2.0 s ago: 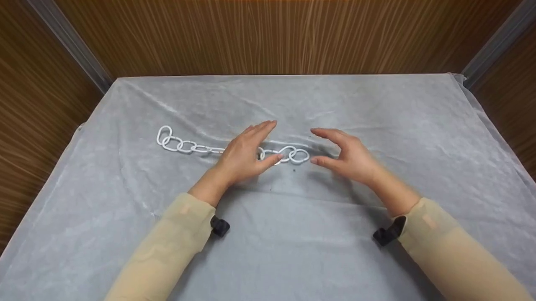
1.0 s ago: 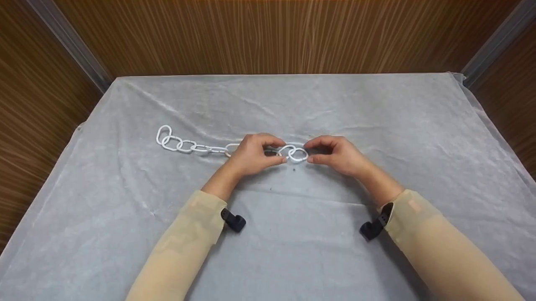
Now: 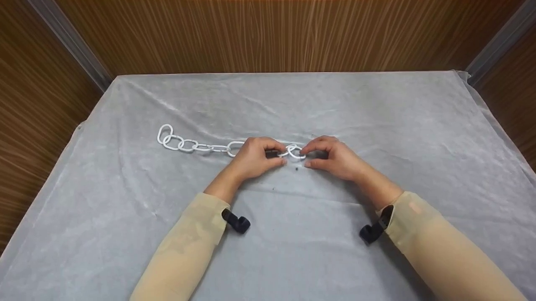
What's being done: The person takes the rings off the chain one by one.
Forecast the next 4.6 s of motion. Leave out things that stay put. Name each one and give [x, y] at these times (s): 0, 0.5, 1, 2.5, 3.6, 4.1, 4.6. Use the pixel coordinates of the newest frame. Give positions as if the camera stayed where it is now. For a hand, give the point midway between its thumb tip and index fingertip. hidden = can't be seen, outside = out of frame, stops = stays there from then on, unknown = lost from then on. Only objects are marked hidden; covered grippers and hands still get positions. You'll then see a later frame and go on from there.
right hand: [308, 157] [308, 159] [310, 152] [315, 139] [310, 142] [306, 145] [304, 145]

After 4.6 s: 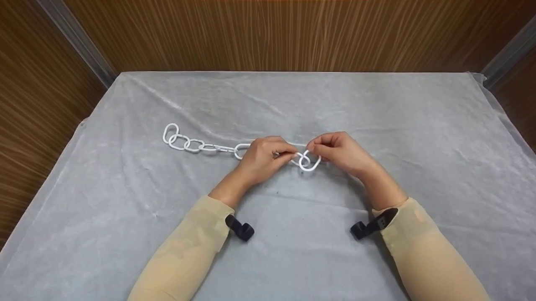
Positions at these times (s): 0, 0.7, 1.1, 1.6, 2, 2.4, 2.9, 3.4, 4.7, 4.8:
white oval ring: [310, 161] [309, 162] [309, 162] [310, 162] [310, 163] [310, 163] [310, 164] [312, 162] [344, 138] [349, 136]
right hand: [314, 147] [313, 148] [313, 148] [313, 149] [313, 151] [313, 150] [313, 152] [313, 150] [347, 125] [353, 124]

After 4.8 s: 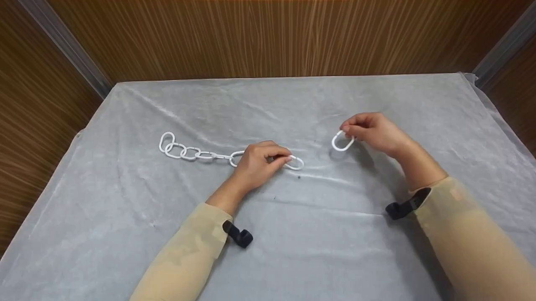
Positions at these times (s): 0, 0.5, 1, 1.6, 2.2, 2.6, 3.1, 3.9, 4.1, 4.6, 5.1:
white oval ring: [343, 140] [358, 138] [360, 140] stops
right hand: [347, 127] [364, 126] [366, 128] [364, 130] [366, 128] [365, 122] [341, 121] [317, 138] [316, 141] [315, 146] [311, 150]

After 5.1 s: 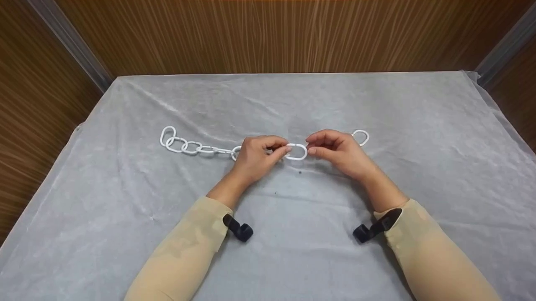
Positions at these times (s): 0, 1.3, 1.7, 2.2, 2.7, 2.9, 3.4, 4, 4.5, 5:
left hand: [295, 146] [295, 149] [290, 139] [289, 143] [289, 145] [288, 146] [288, 146] [287, 144] stops

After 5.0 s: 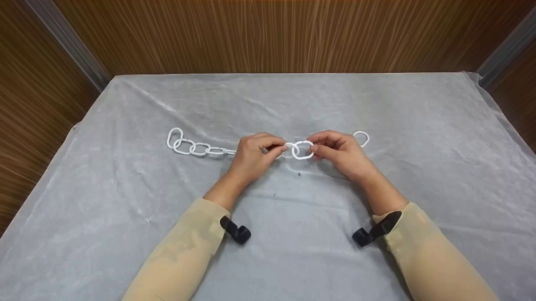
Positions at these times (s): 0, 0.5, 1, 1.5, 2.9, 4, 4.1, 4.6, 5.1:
white oval ring: [303, 150] [301, 153] [300, 155] [299, 157] [296, 161] stops
right hand: [314, 144] [312, 147] [311, 148] [309, 149] [307, 153] stops

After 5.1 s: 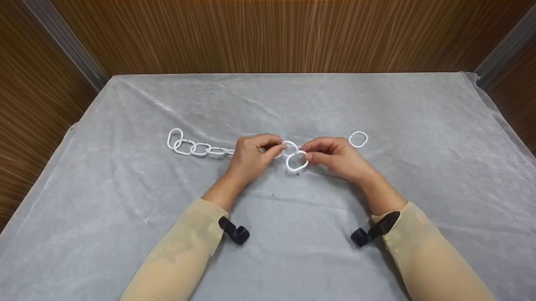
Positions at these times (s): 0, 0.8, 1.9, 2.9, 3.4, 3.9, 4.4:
white oval ring: [297, 161] [298, 161] [300, 158] [355, 131] [374, 138] [380, 142] [379, 143]
right hand: [308, 153] [308, 153] [309, 149] [365, 122] [384, 128] [391, 134] [390, 133]

